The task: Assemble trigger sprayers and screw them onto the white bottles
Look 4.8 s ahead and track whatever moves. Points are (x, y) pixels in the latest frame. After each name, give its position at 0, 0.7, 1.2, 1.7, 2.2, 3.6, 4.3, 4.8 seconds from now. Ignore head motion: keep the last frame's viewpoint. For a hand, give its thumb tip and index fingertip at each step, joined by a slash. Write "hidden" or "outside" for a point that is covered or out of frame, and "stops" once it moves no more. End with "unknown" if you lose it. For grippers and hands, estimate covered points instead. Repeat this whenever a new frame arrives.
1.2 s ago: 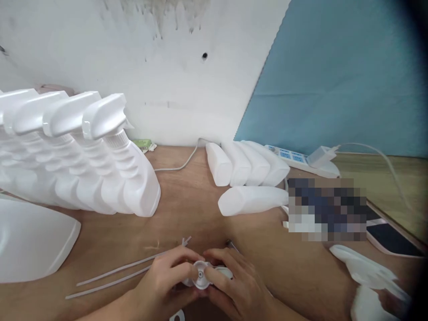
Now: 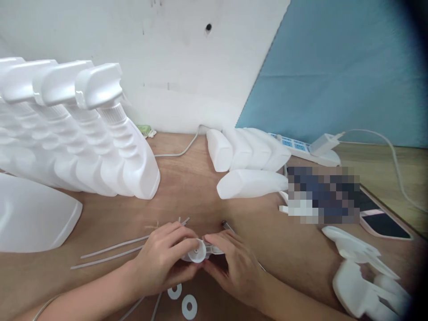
white trigger sprayer head: (200, 251) (197, 238) (183, 221) (195, 233) (187, 238) (191, 243) (189, 234) (185, 236)
translucent dip tube: (156, 306) (156, 306) (174, 303) outside (304, 238) (258, 314) (172, 157) (191, 159)
left hand: (196, 258)/(201, 250) (193, 247)/(192, 233) (181, 224)/(181, 214) (185, 242)/(194, 233) (189, 246)/(189, 232) (190, 253)/(200, 234) (190, 240)/(194, 230) (194, 246)/(193, 230)
right hand: (204, 259)/(204, 239) (177, 310)/(159, 295) (188, 297)/(176, 299) (221, 278)/(203, 275) (224, 243)/(212, 239) (202, 263)/(209, 270) (190, 226)/(189, 230) (191, 232)/(191, 239)

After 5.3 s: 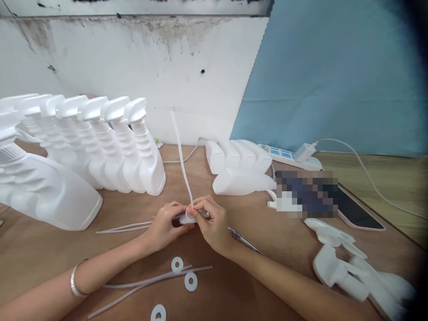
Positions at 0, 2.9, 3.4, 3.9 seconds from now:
white trigger sprayer head: (188, 218) (173, 204) stops
translucent dip tube: (181, 159) (208, 180) hidden hidden
white plastic bottle: (242, 181) hidden (240, 153) (235, 156)
left hand: (193, 224)/(194, 214) (171, 192)/(174, 197) stops

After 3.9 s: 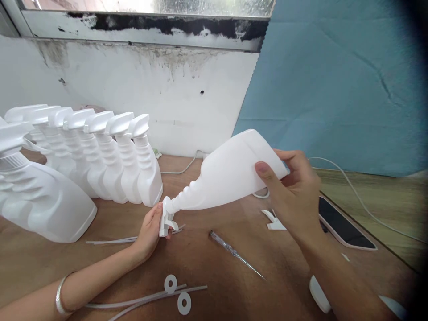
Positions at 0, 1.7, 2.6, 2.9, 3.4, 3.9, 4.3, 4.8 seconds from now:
white plastic bottle: (231, 172) (225, 174) (236, 180) (229, 173) (230, 175) (235, 183) (231, 178) (229, 178)
right hand: (259, 163)/(266, 159) (268, 186)/(261, 155) (273, 175)/(282, 166) (281, 186)/(275, 153) (286, 176)/(273, 158) (270, 194)/(274, 164) (252, 214)/(266, 153) (263, 184)/(274, 155)

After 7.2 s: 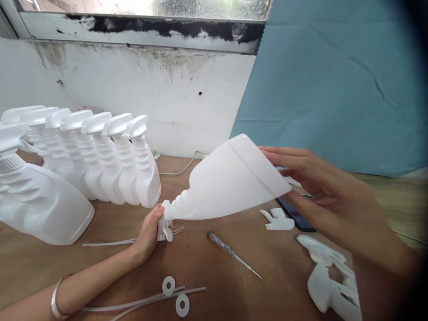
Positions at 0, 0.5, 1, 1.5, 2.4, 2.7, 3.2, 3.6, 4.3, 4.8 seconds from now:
white plastic bottle: (231, 181) (232, 189) (233, 188) (225, 178) (233, 186) (226, 184) (226, 186) (226, 185) (226, 185) (230, 194)
right hand: (280, 185)/(264, 158) (270, 191)/(265, 167) (259, 196)/(276, 179) (268, 192)/(260, 166) (258, 194)/(280, 183) (254, 196)/(270, 179) (255, 192)/(270, 175) (255, 191)/(268, 174) (256, 185)/(258, 165) (255, 177)/(271, 191)

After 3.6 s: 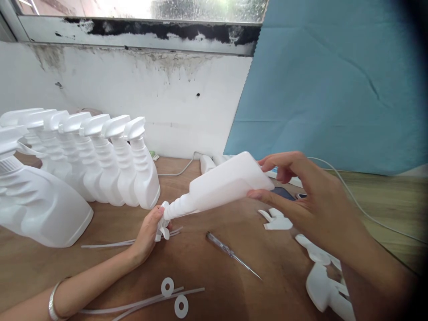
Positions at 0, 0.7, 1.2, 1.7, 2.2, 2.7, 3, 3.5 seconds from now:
white trigger sprayer head: (163, 222) (163, 223) (162, 222) (159, 219) (161, 134) (238, 149) (207, 159) (210, 140)
white plastic bottle: (223, 185) (224, 186) (228, 194) (227, 197) (214, 189) (209, 230) (203, 242) (163, 209)
left hand: (163, 206)/(168, 219) (165, 207)/(169, 218) (168, 209)/(168, 212) (164, 208)/(163, 209) (183, 145)/(163, 145) (263, 185)/(241, 148) (212, 173)/(208, 121) (155, 257)/(169, 234)
right hand: (251, 191)/(264, 174) (252, 185)/(254, 165) (252, 177)/(269, 191) (253, 176)/(270, 202) (251, 185)/(248, 168) (204, 195)/(192, 174) (180, 179)/(178, 173) (167, 149)/(169, 159)

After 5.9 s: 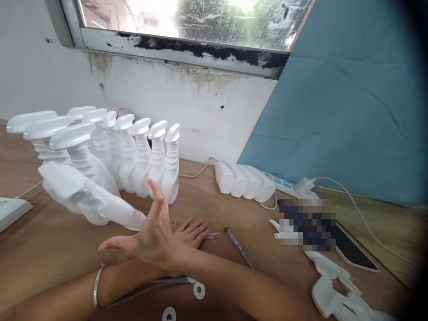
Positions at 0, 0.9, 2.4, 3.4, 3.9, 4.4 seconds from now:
white trigger sprayer head: (62, 180) (122, 154) (106, 144) (106, 144) (106, 144) hidden
white plastic bottle: (112, 207) (121, 210) (95, 193) stops
left hand: (200, 251)/(209, 231) (204, 257)/(206, 240) (201, 259)/(208, 234) (201, 244)/(207, 237) (201, 260)/(206, 243) (202, 257)/(206, 237)
right hand: (100, 246)/(152, 180) (129, 211)/(132, 181) (67, 251)/(43, 246) (72, 253)/(72, 245) outside (69, 142)/(63, 131)

